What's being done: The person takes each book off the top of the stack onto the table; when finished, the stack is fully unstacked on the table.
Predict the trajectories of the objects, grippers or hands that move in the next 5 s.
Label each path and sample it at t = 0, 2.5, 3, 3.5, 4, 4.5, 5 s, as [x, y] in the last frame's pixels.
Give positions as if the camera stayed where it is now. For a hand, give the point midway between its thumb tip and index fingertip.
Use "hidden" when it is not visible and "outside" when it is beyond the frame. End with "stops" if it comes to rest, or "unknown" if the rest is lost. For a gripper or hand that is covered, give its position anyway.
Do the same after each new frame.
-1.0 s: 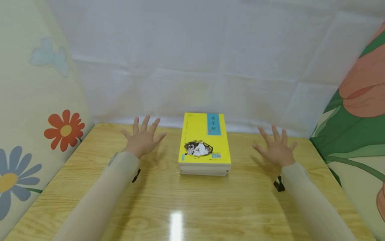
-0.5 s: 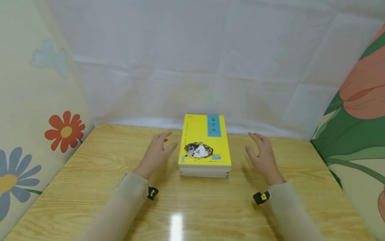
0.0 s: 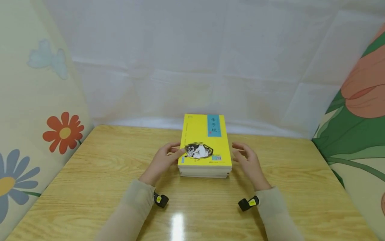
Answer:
yellow book with blue title label (弟子规): [205, 139] [109, 150] stops
pink book with crab cover: hidden [204, 141] [204, 141] [204, 141] [205, 140] [202, 141] [194, 142]
left hand: [171, 146] [65, 155] [103, 140] [165, 138] [172, 141] [170, 141] [161, 140]
right hand: [220, 145] [214, 148] stops

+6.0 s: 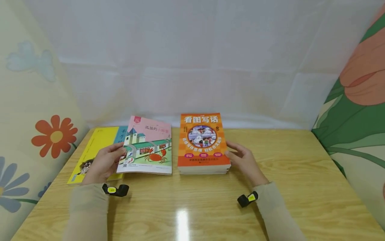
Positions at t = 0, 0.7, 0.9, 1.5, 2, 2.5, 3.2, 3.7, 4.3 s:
pink book with crab cover: [147, 145] [154, 150] stops
orange book: [203, 139] [203, 139] [203, 139] [203, 139] [205, 140] [211, 142] [237, 135] [253, 136] [246, 145]
left hand: [115, 142] [122, 152] [124, 149] [156, 139] [169, 142] stops
right hand: [212, 146] [213, 146] [213, 146] [211, 146] [213, 147] [224, 148] [250, 142] [261, 142] [253, 152]

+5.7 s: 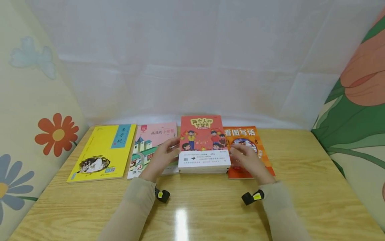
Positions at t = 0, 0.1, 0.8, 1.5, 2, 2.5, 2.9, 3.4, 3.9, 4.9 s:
red book with cartoon children and white band: [203, 141] [203, 141] [206, 141] [222, 144] [250, 138] [280, 141] [297, 147] [286, 150] stops
right hand: [218, 147] [214, 149] [216, 150] [234, 147] [264, 143] [291, 147] [312, 155] [301, 157] [295, 142] [216, 146]

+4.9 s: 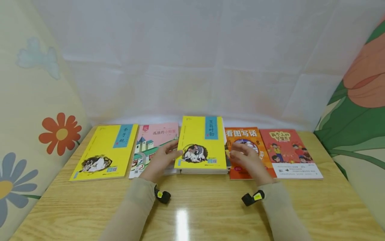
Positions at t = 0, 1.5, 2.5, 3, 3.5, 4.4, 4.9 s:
yellow book with blue title label (笠翁对韵): [202, 141] [134, 168] hidden hidden [66, 226] stops
white book with sunset couple illustration: [225, 151] [225, 151] [225, 151] [225, 151] [225, 151] [225, 151] [204, 140]
left hand: [170, 144] [100, 171] unknown

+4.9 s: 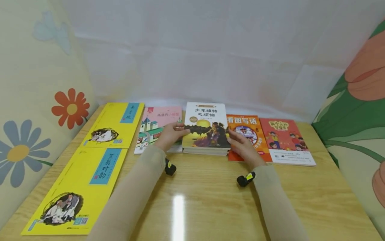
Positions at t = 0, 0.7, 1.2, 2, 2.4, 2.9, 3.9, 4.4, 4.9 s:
white book with sunset couple illustration: [206, 125] [200, 127] [188, 128] [155, 180] [148, 190] [147, 191] [155, 188] stops
left hand: [175, 127] [169, 129] [155, 129] [118, 181] [112, 192] [111, 195] [161, 130] [174, 127] [176, 127]

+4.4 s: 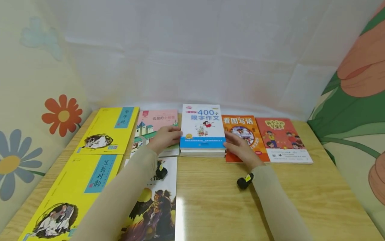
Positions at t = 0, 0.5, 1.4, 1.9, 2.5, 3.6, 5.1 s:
white and blue 400 essay book: [202, 126] [202, 126] [192, 131] [192, 143] [200, 190] [204, 198] [204, 198]
purple book with white border: hidden hidden [210, 130] [210, 130] [210, 130] [210, 130] [199, 128]
left hand: [170, 130] [172, 130] [162, 132] [160, 145] [167, 189] [164, 193] [171, 135]

